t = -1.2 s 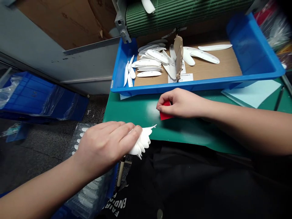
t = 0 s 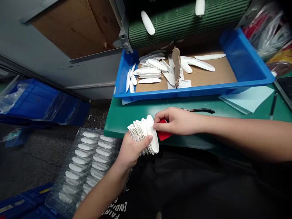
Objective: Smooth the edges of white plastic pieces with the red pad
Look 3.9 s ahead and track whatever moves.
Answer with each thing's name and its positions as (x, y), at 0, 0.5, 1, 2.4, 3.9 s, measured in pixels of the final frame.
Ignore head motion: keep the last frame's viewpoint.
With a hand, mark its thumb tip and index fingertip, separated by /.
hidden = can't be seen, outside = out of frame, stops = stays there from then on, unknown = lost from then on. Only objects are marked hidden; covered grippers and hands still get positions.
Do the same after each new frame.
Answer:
stack of white plastic pieces: (144, 135) (149, 138) (143, 135) (144, 130) (140, 121)
red pad: (164, 131) (165, 128) (164, 106) stops
black-handled cutting pliers: (194, 111) (194, 111) (194, 111) (166, 128) (164, 119)
single white oval plastic piece: (153, 133) (156, 135) (149, 132) (150, 127) (154, 118)
left hand: (152, 136)/(148, 128) (155, 137)/(153, 125) (147, 130)/(147, 122) (151, 126)/(149, 123) (151, 118)/(145, 113)
right hand: (151, 130)/(158, 131) (155, 127)/(158, 130) (163, 109)/(157, 103) (167, 133)/(160, 126) (165, 123)/(161, 118)

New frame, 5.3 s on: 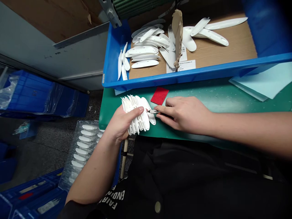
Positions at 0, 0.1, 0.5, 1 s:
stack of white plastic pieces: (136, 114) (134, 112) (130, 111) (136, 113)
black-handled cutting pliers: (161, 113) (161, 111) (161, 111) (160, 119)
left hand: (147, 109)/(143, 104) (145, 107)/(142, 103) (143, 106)/(138, 100) (148, 107)/(144, 102)

